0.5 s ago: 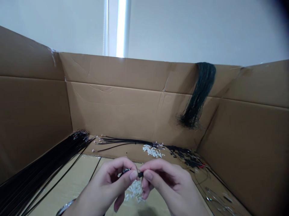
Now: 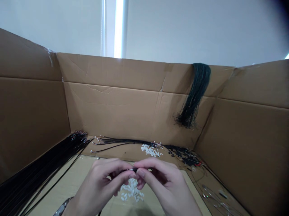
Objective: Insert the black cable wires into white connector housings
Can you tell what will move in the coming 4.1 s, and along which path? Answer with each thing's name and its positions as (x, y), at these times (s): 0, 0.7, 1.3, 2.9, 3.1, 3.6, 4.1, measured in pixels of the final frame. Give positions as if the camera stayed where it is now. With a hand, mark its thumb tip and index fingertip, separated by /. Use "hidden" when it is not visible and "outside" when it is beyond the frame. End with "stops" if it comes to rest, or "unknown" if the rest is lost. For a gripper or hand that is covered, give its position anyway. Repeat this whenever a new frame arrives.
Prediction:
black cable: (111, 177) (131, 184) (123, 199) (151, 198) (165, 210) outside outside
black heat-shrink sleeve: (135, 170) (138, 181) (139, 191) (148, 199) outside hidden hidden
left hand: (135, 172)/(137, 178) (146, 187)/(146, 158) (137, 200)/(143, 205) (145, 198)/(151, 207) outside (143, 184)/(148, 193) (123, 184)/(130, 195)
right hand: (138, 167)/(132, 169) (139, 178)/(138, 187) (144, 189)/(142, 193) (155, 197)/(160, 212) (170, 193)/(176, 212) (157, 163)/(157, 165) (166, 177)/(167, 172)

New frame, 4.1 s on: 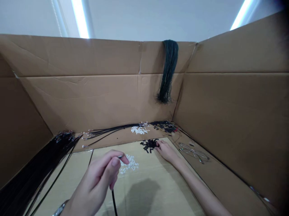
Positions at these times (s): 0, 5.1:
black cable: (114, 200) (97, 167)
left hand: (116, 159)/(124, 165) (109, 157)/(107, 173)
right hand: (154, 147)/(155, 143) (110, 166)/(113, 164)

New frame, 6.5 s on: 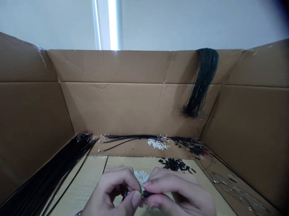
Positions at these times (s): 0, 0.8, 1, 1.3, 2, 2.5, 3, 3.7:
black cable: (125, 194) (126, 199) (125, 198) (127, 193) outside outside (132, 184) (133, 185)
black heat-shrink sleeve: (147, 194) (145, 197) (145, 199) (144, 193) (151, 182) (154, 176) (147, 181) (146, 182)
left hand: (141, 191)/(132, 206) (144, 194)/(138, 207) (142, 195)/(138, 207) (142, 187)/(140, 201) (148, 190)/(135, 146) (148, 185)/(151, 199) (146, 183)/(150, 196) (148, 183)/(148, 195)
right hand: (147, 206)/(142, 192) (147, 200)/(140, 190) (150, 207)/(142, 196) (146, 198)/(139, 190) (149, 192)/(139, 197) (158, 178)/(148, 175) (157, 180)/(145, 181) (150, 181)/(152, 193)

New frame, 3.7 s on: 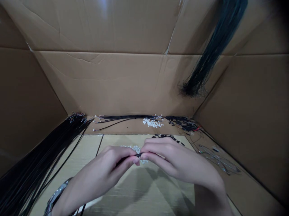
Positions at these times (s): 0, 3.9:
black cable: (123, 160) (126, 173)
black heat-shrink sleeve: (136, 156) (128, 132)
left hand: (138, 157)/(138, 167) (132, 140)/(136, 143)
right hand: (140, 155)/(142, 165) (144, 142)/(140, 140)

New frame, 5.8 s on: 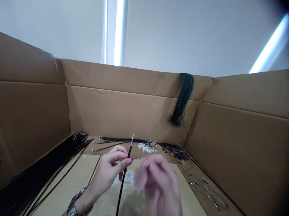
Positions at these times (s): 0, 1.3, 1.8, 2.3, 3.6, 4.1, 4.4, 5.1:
black cable: (122, 186) (133, 197) outside outside (132, 196) (130, 198) outside outside
left hand: (132, 159)/(131, 166) (134, 199)/(132, 200) (128, 203)/(124, 209) (131, 197)/(128, 202) (130, 199)/(130, 200) (130, 195)/(128, 199) (129, 199)/(128, 199) (123, 189)/(124, 186)

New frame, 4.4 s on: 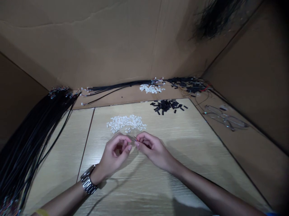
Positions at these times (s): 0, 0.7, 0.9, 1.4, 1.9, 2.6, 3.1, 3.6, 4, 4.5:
black cable: (203, 176) (204, 173) (203, 166) (208, 172) (207, 168) (206, 167) (202, 166) (201, 166) (200, 167) (198, 167)
white connector housing: hidden hidden (126, 133) (131, 139) (130, 144) (131, 143) (130, 146) stops
left hand: (131, 144)/(131, 144) (123, 136)/(125, 133) (124, 134)/(126, 131) (131, 140)/(133, 135) (133, 142)/(130, 140) (134, 144)/(132, 143) (133, 144)/(134, 145) (134, 144)/(135, 144) stops
right hand: (133, 143)/(137, 145) (139, 140)/(139, 143) (143, 135)/(141, 136) (142, 137)/(140, 138) (141, 143)/(138, 143) (141, 144)/(137, 144) (140, 145)/(137, 146) stops

